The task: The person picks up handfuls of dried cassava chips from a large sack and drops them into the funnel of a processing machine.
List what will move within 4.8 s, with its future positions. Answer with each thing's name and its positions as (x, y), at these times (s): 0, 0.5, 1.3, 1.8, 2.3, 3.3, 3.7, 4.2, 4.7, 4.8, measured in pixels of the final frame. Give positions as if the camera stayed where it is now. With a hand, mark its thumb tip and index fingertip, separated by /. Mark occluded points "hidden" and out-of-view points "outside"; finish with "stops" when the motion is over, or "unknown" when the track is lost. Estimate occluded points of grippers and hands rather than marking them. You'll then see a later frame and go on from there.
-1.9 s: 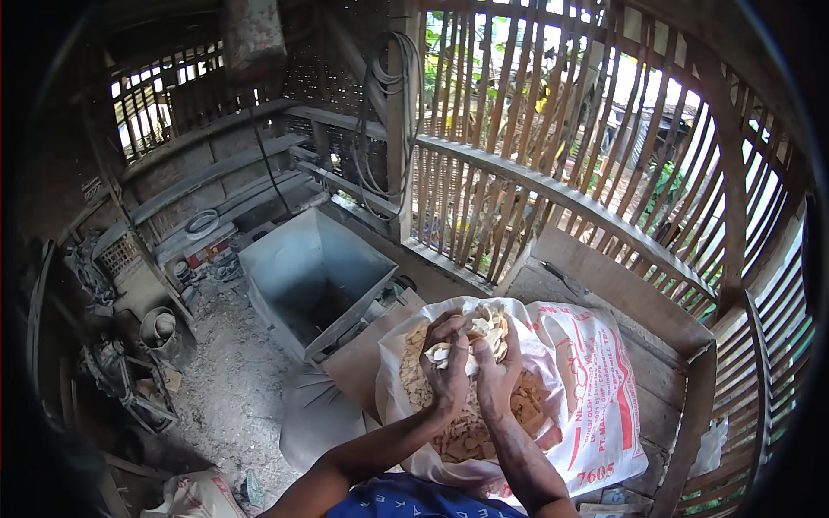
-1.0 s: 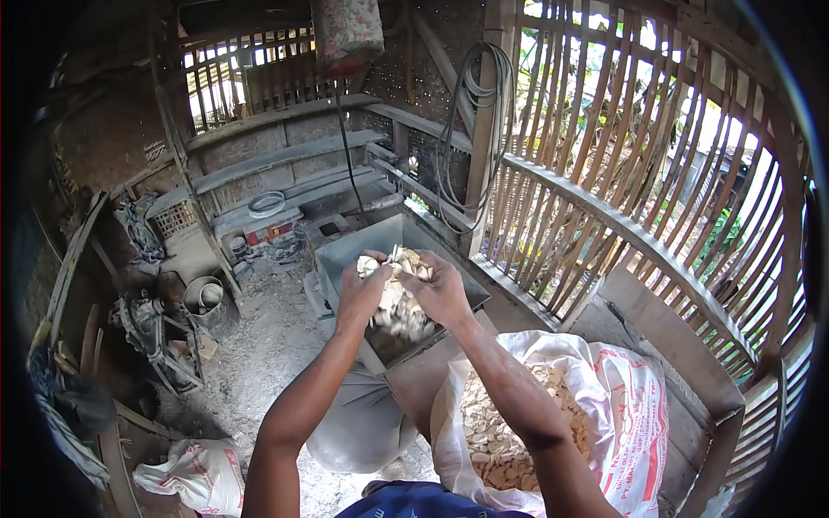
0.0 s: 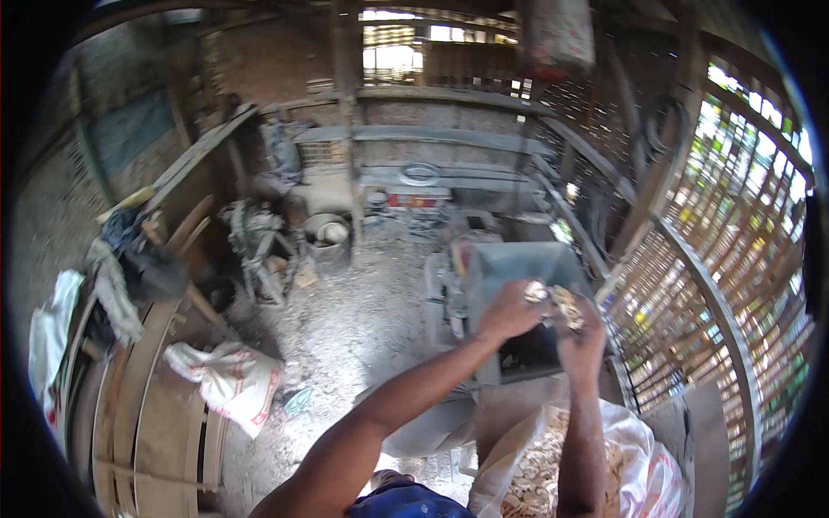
handful of dried cassava chips: (553, 300) (566, 294) (572, 290) hidden hidden hidden hidden hidden hidden hidden
handful of dried cassava chips: hidden hidden hidden hidden hidden hidden hidden (561, 479) (575, 473) (581, 472)
left hand: (551, 304)/(541, 297) (553, 296)/(541, 292) (557, 305)/(552, 296) (542, 304)/(544, 299) (551, 302)/(539, 301) (551, 498)/(559, 434) (524, 514)/(545, 455) (555, 499)/(569, 445) (576, 490)/(588, 454) (578, 490)/(592, 453)
right hand: (556, 311)/(567, 295) (574, 302)/(574, 295) (574, 296)/(572, 287) (576, 306)/(578, 293) (587, 469)/(596, 457) (588, 446)/(595, 435) (574, 478)/(600, 455) (565, 470)/(584, 450) (591, 467)/(592, 453) (595, 467)/(596, 453)

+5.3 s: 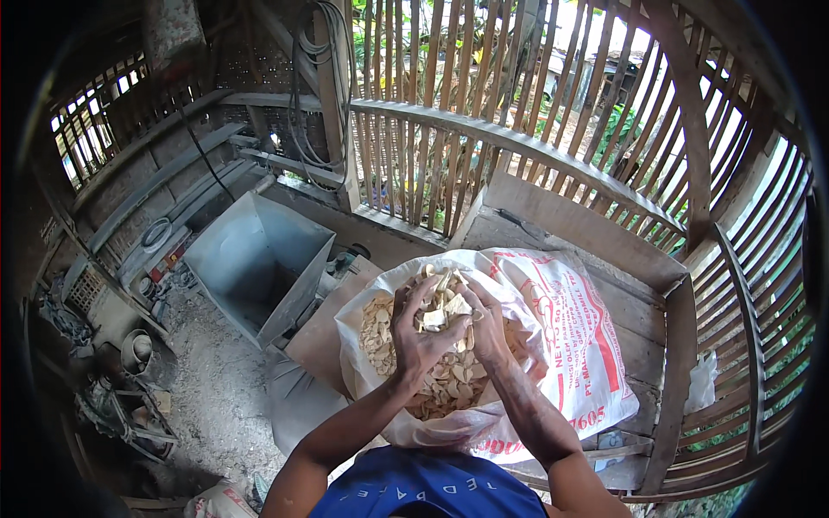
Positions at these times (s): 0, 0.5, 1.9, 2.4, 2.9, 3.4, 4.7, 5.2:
large white sack with red print, holding cassava chips: (492, 356) (492, 356) (492, 356) (492, 356) (492, 356) (492, 356) (499, 354) (520, 334)
handful of dried cassava chips: (443, 304) (400, 255) (267, 245) (267, 243) (264, 243) (261, 242) hidden hidden
left hand: (458, 322)/(433, 280) (422, 271)/(383, 226) (258, 262)/(256, 238) (248, 263)/(248, 244) (250, 255)/(250, 247) (250, 257)/(252, 243) (516, 361)/(494, 338) (523, 226)/(519, 231)
right hand: (458, 288)/(450, 277) (417, 231)/(403, 223) (281, 239)/(282, 216) (278, 235)/(281, 212) (274, 238)/(274, 217) (270, 242)/(268, 224) (618, 395)/(635, 416) (667, 312)/(666, 305)

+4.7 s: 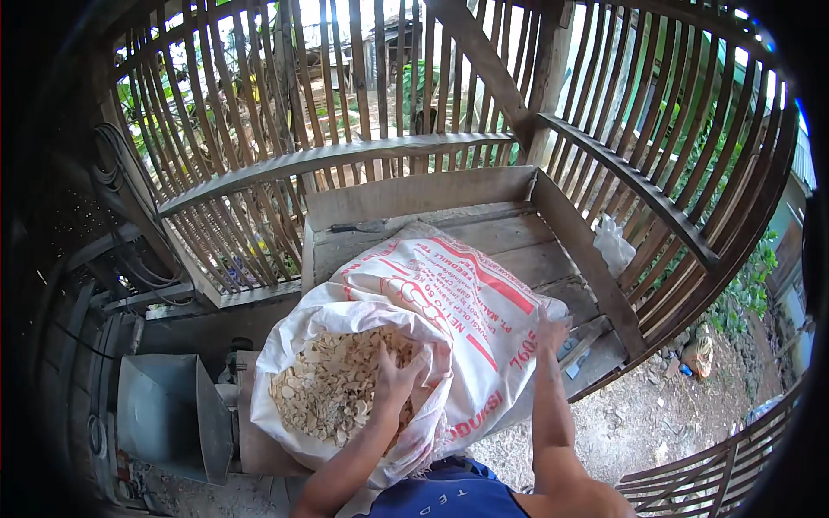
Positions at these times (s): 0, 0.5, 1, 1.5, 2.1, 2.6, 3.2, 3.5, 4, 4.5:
large white sack with red print, holding cassava chips: (408, 350) (405, 329) (404, 347) (404, 355) (388, 342) (399, 358) stops
handful of dried cassava chips: hidden hidden hidden hidden hidden hidden (366, 400) (357, 398) (355, 395) (320, 386)
left hand: (417, 354)/(387, 345) (330, 248)/(331, 253) (435, 238)/(441, 266) (477, 420)/(446, 380) (438, 397)/(417, 380) (399, 424)/(325, 405) (388, 413)/(319, 403) (359, 399)/(320, 389) (350, 408)/(321, 398) (332, 405)/(300, 396)
right hand: (538, 307)/(568, 310) (526, 220)/(521, 215) (560, 259)/(564, 251) (402, 345)/(395, 336) (352, 301)/(350, 285) (402, 370)/(412, 358) (384, 410)/(384, 362) (354, 400)/(352, 373) (351, 395)/(343, 378) (333, 394)/(326, 358)

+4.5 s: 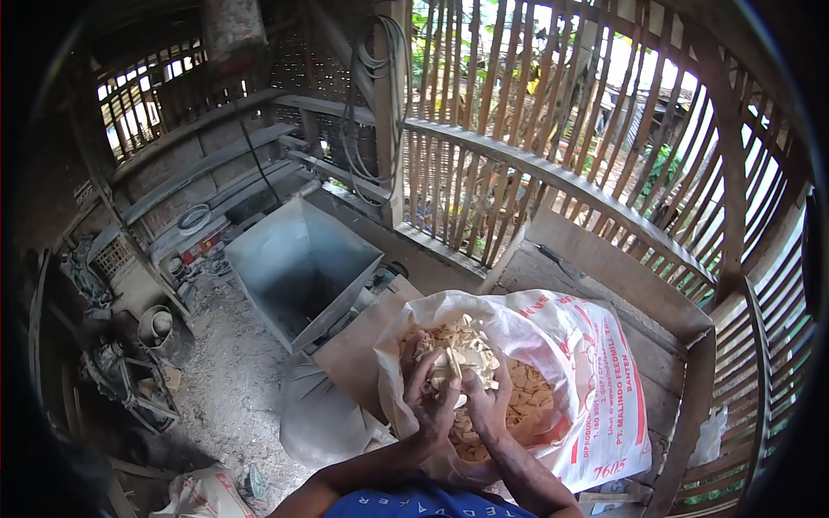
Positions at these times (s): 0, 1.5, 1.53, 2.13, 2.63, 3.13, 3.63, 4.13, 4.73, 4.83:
handful of dried cassava chips: (460, 359) (307, 243) (307, 243) (307, 248) (307, 255) (306, 254) (304, 258) (288, 260) hidden hidden
left hand: (457, 379)/(440, 352) (297, 261)/(291, 247) (296, 260)/(291, 248) (300, 256)/(293, 250) (297, 261)/(291, 251) (302, 254)/(290, 257) (301, 266)/(293, 258) (304, 266)/(294, 260) (279, 252)/(282, 243) (282, 283)/(281, 275)
right hand: (463, 372)/(480, 342) (309, 248)/(326, 227) (309, 247)/(325, 227) (309, 252)/(320, 234) (322, 259)/(316, 236) (324, 259)/(315, 237) (323, 260)/(314, 241) (314, 260)/(312, 243) (399, 322)/(405, 313) (441, 376)/(448, 364)

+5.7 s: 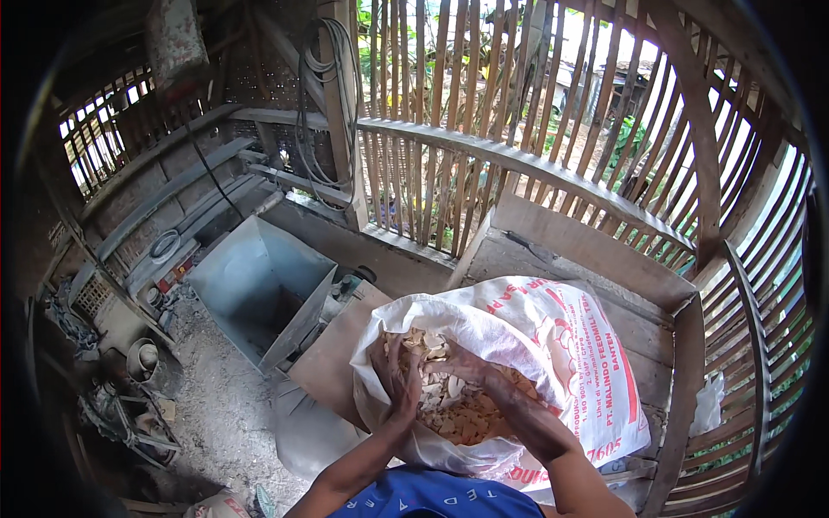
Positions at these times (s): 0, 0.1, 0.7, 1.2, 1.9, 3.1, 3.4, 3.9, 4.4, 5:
handful of dried cassava chips: (434, 359) (428, 361) (444, 365) (427, 336) (261, 272) (258, 318) (266, 318) hidden hidden hidden
left hand: (417, 354)/(396, 338) (412, 356)/(399, 342) (416, 366)/(416, 353) (391, 340)/(392, 324) (240, 266)/(247, 267) (241, 301)/(246, 296) (247, 295)/(253, 292) (253, 287)/(255, 282) (252, 287)/(254, 281) (249, 276)/(247, 279)
right hand: (428, 380)/(431, 343) (413, 375)/(417, 339) (425, 372)/(436, 346) (406, 351)/(419, 317) (248, 284)/(261, 266) (258, 333)/(274, 323) (273, 328)/(282, 320) (308, 247)/(317, 231) (329, 210)/(337, 215) (482, 246)/(492, 225)

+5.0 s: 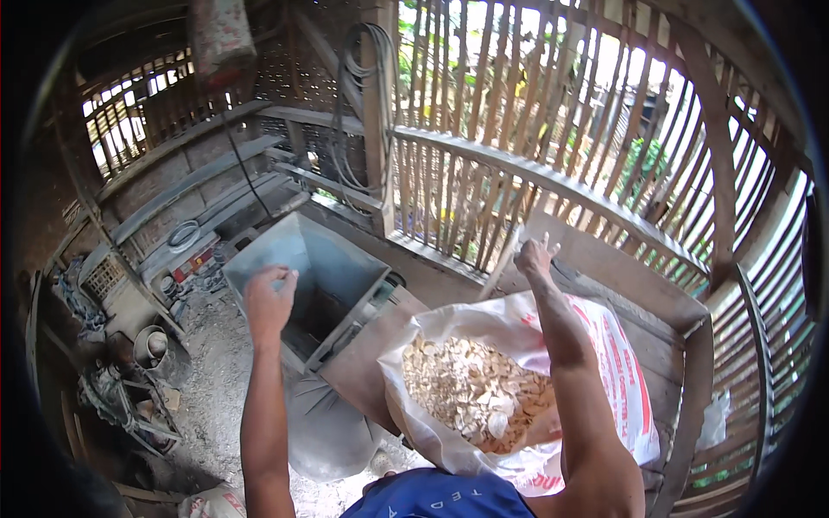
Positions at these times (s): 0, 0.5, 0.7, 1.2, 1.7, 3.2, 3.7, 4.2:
handful of dried cassava chips: hidden hidden hidden (463, 410) (469, 384) (394, 260) (308, 258) (298, 262)
left hand: (290, 275)/(287, 277) (425, 405)/(410, 371) (467, 444)/(447, 384) (465, 446)/(434, 388) (451, 377)/(444, 357) (380, 261)/(371, 239) (287, 242)/(294, 243) (288, 261)/(287, 265)
right hand: (512, 262)/(523, 242) (490, 417)/(499, 371) (495, 446)/(513, 398) (460, 450)/(494, 396) (456, 389)/(471, 360) (392, 265)/(400, 233) (299, 248)/(311, 233) (293, 263)/(310, 256)

